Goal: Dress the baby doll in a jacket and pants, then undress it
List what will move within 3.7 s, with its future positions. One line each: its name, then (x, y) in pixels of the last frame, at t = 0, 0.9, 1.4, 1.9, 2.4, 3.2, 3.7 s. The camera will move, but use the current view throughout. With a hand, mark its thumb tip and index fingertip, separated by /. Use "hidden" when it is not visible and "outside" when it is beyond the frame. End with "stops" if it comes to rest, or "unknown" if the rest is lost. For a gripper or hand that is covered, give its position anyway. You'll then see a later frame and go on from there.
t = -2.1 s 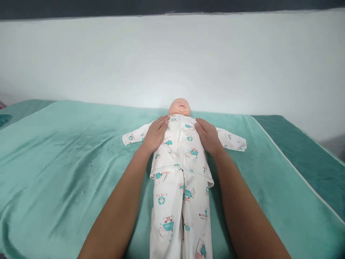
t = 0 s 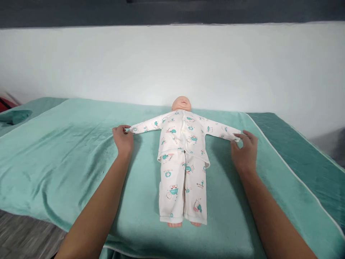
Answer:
white printed baby pants: (183, 187) (183, 183) (183, 182) (183, 179) (183, 184) (184, 188) (184, 188)
left hand: (132, 131)/(131, 127) (170, 220)/(177, 218) (168, 222)/(172, 212) (169, 221)/(171, 207) (155, 220)/(162, 209) (167, 152)/(171, 150) (162, 149)/(164, 156)
right hand: (232, 140)/(232, 135) (210, 228)/(211, 240) (201, 228)/(207, 225) (184, 216)/(183, 222) (185, 230)/(184, 232) (192, 150)/(187, 147) (190, 153)/(188, 159)

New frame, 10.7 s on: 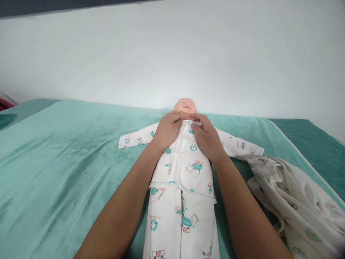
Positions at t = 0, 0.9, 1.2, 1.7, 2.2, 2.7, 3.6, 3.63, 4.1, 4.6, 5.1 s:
left hand: (181, 120)/(192, 120) (180, 120)/(187, 123) (179, 120)/(186, 119) (180, 120)/(188, 122) (181, 128)/(185, 130) (179, 138)/(186, 134) (178, 138)/(186, 132) (178, 138)/(186, 132) (177, 139)/(189, 135) (178, 142)/(188, 137) (179, 145)/(187, 147)
right hand: (194, 125)/(189, 116) (194, 124)/(189, 117) (194, 124)/(189, 118) (194, 124)/(187, 117) (190, 140)/(186, 126) (190, 147)/(188, 140) (192, 147)/(185, 138) (191, 147)/(185, 137) (193, 146)/(189, 136) (191, 145)/(189, 137) (198, 143)/(202, 139)

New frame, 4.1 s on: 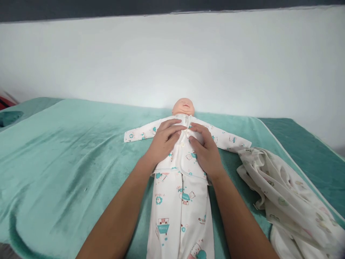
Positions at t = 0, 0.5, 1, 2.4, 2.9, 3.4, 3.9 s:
white printed baby jacket: (182, 145) (182, 146) (183, 146) (182, 146) (183, 145) (211, 145) (208, 152)
left hand: (178, 132)/(188, 128) (179, 134)/(188, 129) (179, 136)/(187, 138) (183, 141)/(188, 144) (181, 141)/(175, 144) (150, 127)/(144, 130) (162, 125)/(167, 120)
right hand: (192, 137)/(188, 129) (190, 137)/(188, 130) (196, 135)/(199, 132) (191, 136)/(188, 143) (186, 140)/(189, 142) (238, 130)/(234, 131) (200, 132)/(191, 121)

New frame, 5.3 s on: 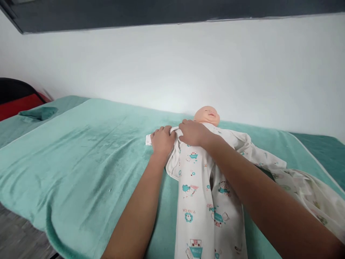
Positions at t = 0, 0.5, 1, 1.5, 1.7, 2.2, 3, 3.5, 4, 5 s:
baby doll: (206, 155) (210, 155) (226, 156) (214, 155) (212, 155) (212, 157) (202, 153) (194, 148) (191, 149) (196, 155)
white printed baby jacket: (175, 157) (176, 158) (182, 157) (175, 157) (174, 158) (239, 167) (237, 164) (232, 164) (228, 163) (232, 169)
left hand: (171, 131)/(171, 129) (169, 130)/(172, 128) (166, 134)/(167, 124) (165, 136)/(169, 130) (166, 137)/(170, 129) (221, 138)/(226, 137) (232, 142)/(233, 140) (221, 134)/(225, 128) (215, 142)/(223, 126) (228, 147)/(231, 137)
right hand: (183, 136)/(182, 134) (181, 136)/(174, 131) (195, 129)/(192, 130) (215, 131)/(206, 125) (243, 150)/(233, 138) (246, 147)/(240, 138) (256, 147)/(246, 141) (259, 148)/(261, 141) (259, 148)/(266, 142) (268, 147)/(275, 142)

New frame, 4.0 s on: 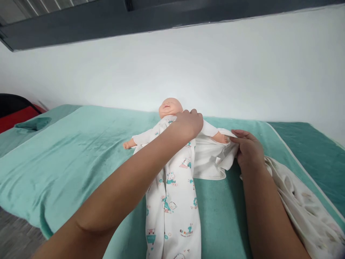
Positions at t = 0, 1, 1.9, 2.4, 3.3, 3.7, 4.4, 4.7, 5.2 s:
baby doll: (170, 144) (177, 149) stops
white printed baby jacket: (208, 155) (212, 159) (181, 149) stops
white printed baby pants: (172, 193) (172, 193) (166, 182) (165, 194) (165, 227) (166, 211) (163, 222) (163, 224) (164, 227)
left hand: (187, 135)/(196, 120) (203, 139)/(207, 130) (168, 132)/(167, 128) (173, 135)/(168, 142) (161, 169)/(155, 165) (158, 158)/(160, 153) (160, 177)/(148, 180) (156, 177)/(153, 179) (155, 199)/(154, 189)
right hand: (230, 138)/(235, 132) (238, 136)/(243, 131) (190, 135)/(190, 127) (180, 143)/(188, 143) (191, 173)/(197, 175) (193, 162)/(197, 165) (191, 183)/(198, 187) (183, 197)/(190, 191) (186, 209)/(190, 197)

